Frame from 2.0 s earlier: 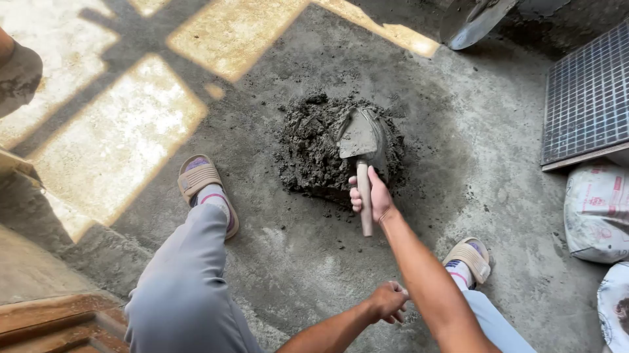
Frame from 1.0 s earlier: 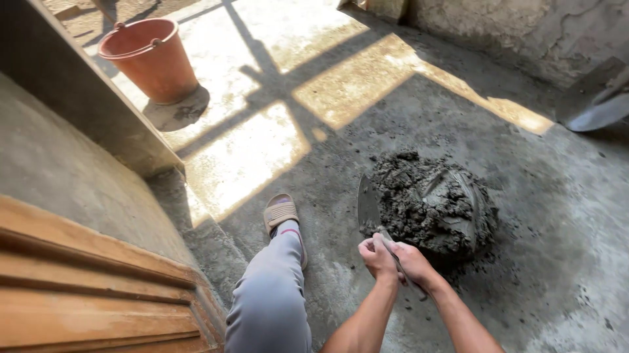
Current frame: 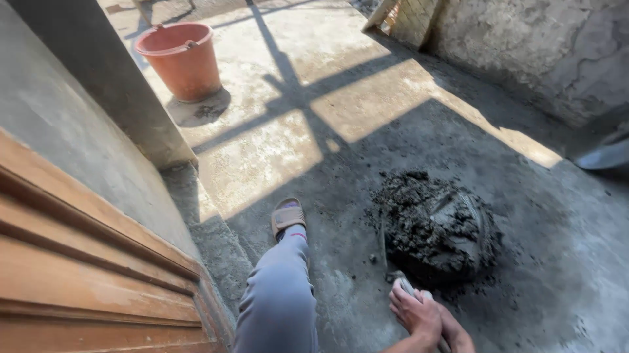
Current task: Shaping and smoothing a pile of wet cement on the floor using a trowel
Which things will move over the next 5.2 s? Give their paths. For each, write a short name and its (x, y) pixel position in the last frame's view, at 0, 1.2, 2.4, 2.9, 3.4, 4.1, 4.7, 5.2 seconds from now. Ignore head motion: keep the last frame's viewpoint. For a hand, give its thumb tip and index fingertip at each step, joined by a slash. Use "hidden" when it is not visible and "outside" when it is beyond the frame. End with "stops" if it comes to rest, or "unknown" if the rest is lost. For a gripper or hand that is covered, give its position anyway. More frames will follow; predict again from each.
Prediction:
pointed trowel with wooden handle: (391, 273) (399, 251) (401, 269) (350, 244) (360, 248) (380, 254) (369, 242) (427, 203)
left hand: (398, 267)/(384, 265) (394, 260)/(396, 269) (384, 286)/(392, 295) (357, 252)/(350, 260) (364, 258)/(361, 261) (380, 258)/(378, 261) (375, 250)/(368, 249) (409, 215)/(405, 211)
right hand: (414, 282)/(401, 276) (391, 283)/(400, 280) (382, 299)/(402, 290) (366, 270)/(364, 266) (374, 272)/(375, 267) (387, 273)/(392, 265) (381, 273)/(385, 260) (435, 226)/(418, 221)

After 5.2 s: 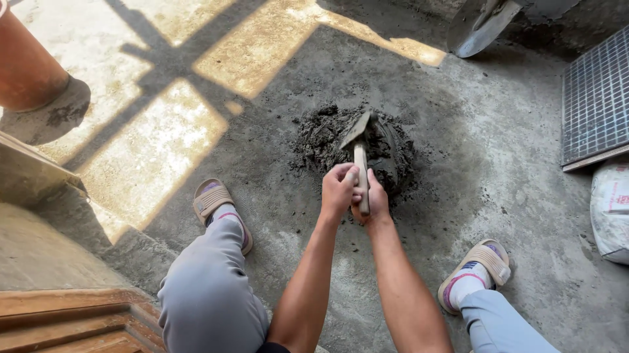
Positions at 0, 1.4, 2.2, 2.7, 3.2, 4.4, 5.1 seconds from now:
pointed trowel with wooden handle: (359, 147) (302, 194) (319, 189) (332, 135) (380, 150) (394, 193) (395, 201)
left hand: (344, 163)/(341, 161) (310, 202)/(318, 207) (320, 200)/(332, 202) (336, 171)/(344, 171) (368, 185)/(363, 184) (424, 219)/(410, 224) (420, 230)/(409, 236)
right hand: (371, 168)/(355, 167) (324, 195)/(322, 186) (326, 206)/(328, 195) (339, 186)/(343, 178) (375, 179)/(358, 173) (412, 218)/(418, 218) (408, 226)/(411, 227)

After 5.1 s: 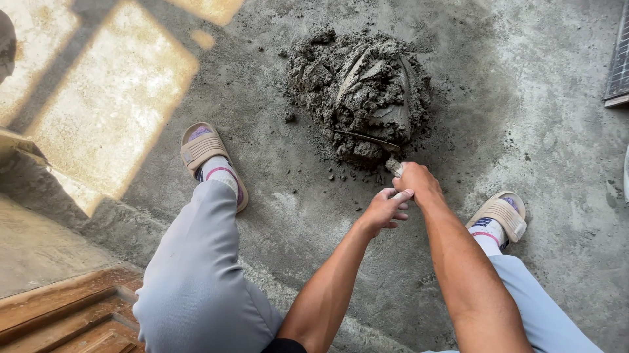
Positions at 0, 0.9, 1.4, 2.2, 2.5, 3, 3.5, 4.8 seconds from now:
pointed trowel with wooden handle: (383, 154) (367, 176) (343, 207) (431, 58) (384, 112) (389, 96) (320, 192) (360, 168)
left hand: (413, 191)/(399, 193) (391, 203)/(385, 212) (395, 252)/(390, 270) (396, 276)/(383, 294) (388, 270)/(377, 288) (392, 275)/(379, 291) (389, 274)/(377, 290) (382, 280)/(367, 295)
right hand: (398, 183)/(401, 182) (373, 190)/(387, 188) (355, 218)/(364, 229) (419, 108)/(429, 98) (385, 157)/(398, 125) (376, 149)/(374, 132) (335, 210)/(333, 211) (372, 191)/(384, 194)

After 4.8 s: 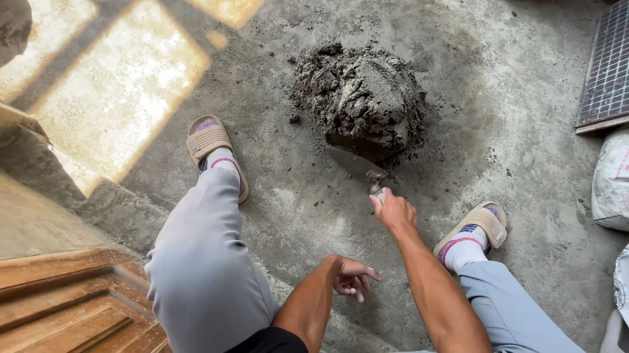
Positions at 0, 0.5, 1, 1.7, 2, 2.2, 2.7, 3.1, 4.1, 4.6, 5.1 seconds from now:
pointed trowel with wooden handle: (367, 174) (368, 171) (301, 192) (296, 190) (339, 168) (319, 180) (319, 163) (313, 147) (447, 100) (430, 168) (395, 172)
right hand: (376, 196)/(387, 199) (376, 193)/(387, 197) (320, 210)/(326, 196) (319, 199)/(327, 194) (358, 186)/(366, 184) (343, 190)/(341, 183) (346, 187)/(346, 172) (332, 173)/(335, 159) (450, 148)/(438, 136) (426, 190)/(422, 200) (390, 191)/(387, 203)

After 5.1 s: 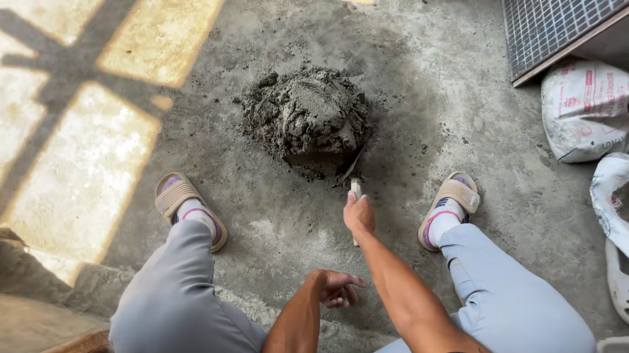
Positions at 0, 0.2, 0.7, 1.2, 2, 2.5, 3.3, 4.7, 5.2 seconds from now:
pointed trowel with wooden handle: (354, 175) (361, 176) (353, 198) (331, 195) (355, 131) (364, 158) (359, 166) (343, 182) (363, 168)
left hand: (366, 284)/(352, 305) (364, 282)/(351, 302) (352, 296)/(345, 294) (350, 290)/(343, 291) (362, 236)/(362, 249) (351, 191)/(367, 213) (348, 204)/(359, 221) (338, 233)/(350, 247) (357, 208)/(354, 221)
right hand: (354, 193)/(357, 204) (359, 199)/(362, 210) (335, 217)/(339, 228) (313, 215)/(317, 224) (357, 143)/(340, 158) (367, 176)/(358, 192) (362, 182)/(354, 198) (345, 198)/(335, 217) (371, 179)/(350, 191)

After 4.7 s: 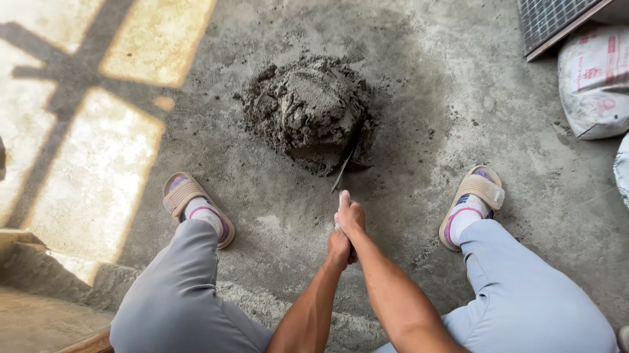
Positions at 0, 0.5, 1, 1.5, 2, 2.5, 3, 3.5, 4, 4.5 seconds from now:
pointed trowel with wooden handle: (343, 176) (364, 160) (361, 169) (362, 163) (371, 163) (376, 178) (382, 179) (390, 175) (384, 168) (382, 154)
left hand: (340, 228)/(353, 242) (357, 202)/(357, 215) (356, 213)/(351, 221) (355, 208)/(349, 217) (352, 208)/(350, 219) (356, 198)/(356, 218) (350, 194)/(352, 214) (359, 192)/(360, 213) (354, 189)/(359, 207) (367, 188)/(361, 197)
right hand: (344, 193)/(336, 213) (372, 172)/(351, 185) (369, 183)/(350, 196) (369, 175)/(349, 189) (375, 178)/(356, 190) (359, 180)/(356, 189) (363, 174)/(356, 186) (372, 174)/(365, 188) (365, 168)/(359, 178) (383, 165)/(371, 165)

